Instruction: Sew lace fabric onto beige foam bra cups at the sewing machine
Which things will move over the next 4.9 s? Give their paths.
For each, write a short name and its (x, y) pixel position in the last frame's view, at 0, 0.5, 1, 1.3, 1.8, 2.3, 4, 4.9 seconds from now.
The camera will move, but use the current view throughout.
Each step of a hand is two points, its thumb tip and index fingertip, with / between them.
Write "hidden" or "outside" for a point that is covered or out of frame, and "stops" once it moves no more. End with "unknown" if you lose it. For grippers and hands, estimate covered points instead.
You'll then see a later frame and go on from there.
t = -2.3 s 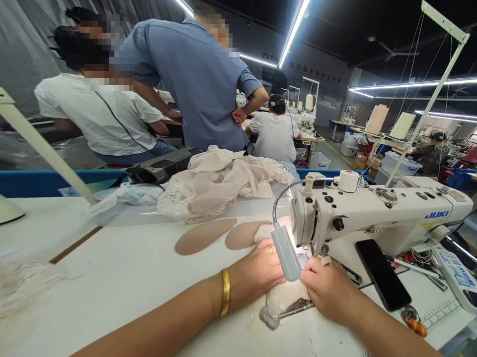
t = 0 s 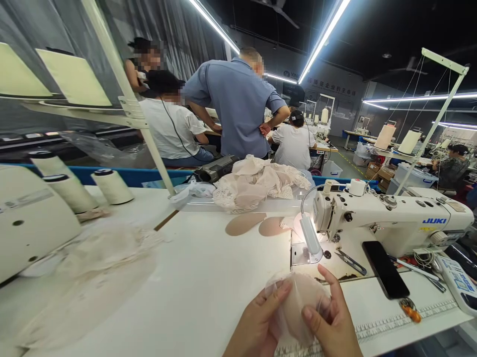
lace-covered beige bra cup: (298, 307) (302, 303) (303, 296) (303, 294) (296, 279) (311, 299) (304, 275) (301, 261)
left hand: (295, 279)/(299, 276) (301, 277)/(309, 275) (296, 272)/(300, 271) (299, 273)/(305, 272) (305, 297)/(310, 299) (293, 303)/(300, 307) unknown
right hand: (307, 309)/(317, 267) (308, 303)/(319, 267) (308, 299)/(323, 264) (309, 297)/(324, 263) (315, 296)/(317, 270) unknown

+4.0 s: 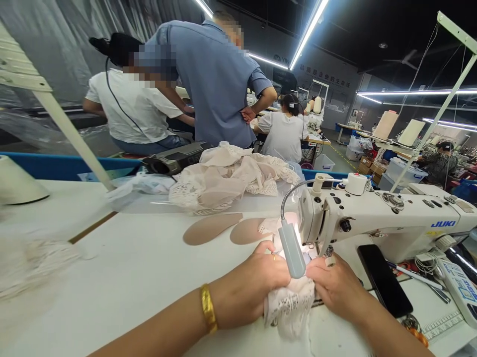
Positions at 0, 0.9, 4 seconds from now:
lace-covered beige bra cup: (289, 293) (285, 276) (281, 257)
right hand: (322, 278)/(311, 286) (302, 289)/(297, 289) (318, 266)/(310, 268)

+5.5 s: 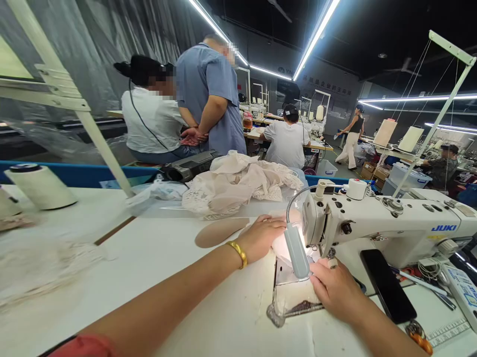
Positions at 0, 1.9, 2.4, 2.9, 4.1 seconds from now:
bunch of sheer lace fabric: (45, 278) (45, 278) outside (88, 228) outside
metal thread snips: hidden (353, 283) (353, 283) hidden (272, 335)
left hand: (265, 233)/(281, 236) outside (55, 309)/(64, 292) (57, 230)/(60, 220) outside/(286, 290)
right hand: (315, 276)/(312, 283) (277, 312)/(260, 318) unknown

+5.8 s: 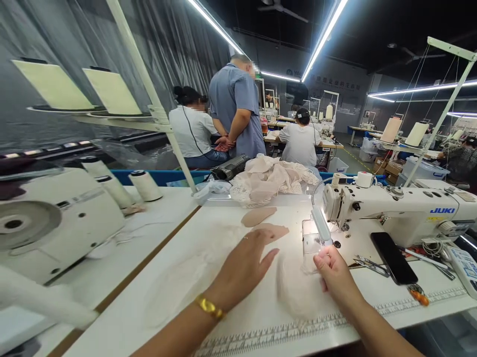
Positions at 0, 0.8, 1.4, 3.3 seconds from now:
sheer lace piece: (300, 283) (310, 285) (301, 290) (302, 324)
beige foam bra cup: (273, 232) (287, 253) (303, 276) (293, 320)
right hand: (313, 253)/(320, 263) (328, 259)/(332, 255) (325, 260)/(324, 257) (312, 295)/(302, 269)

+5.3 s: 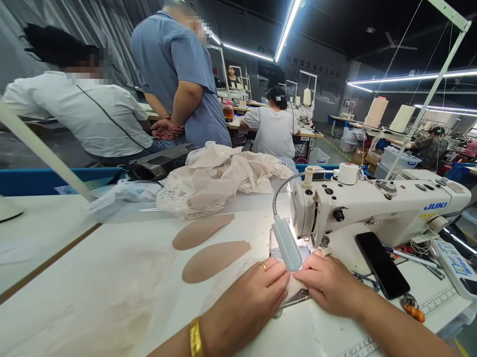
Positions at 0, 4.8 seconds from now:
sheer lace piece: (293, 290) (305, 331)
beige foam bra cup: (293, 283) (298, 305)

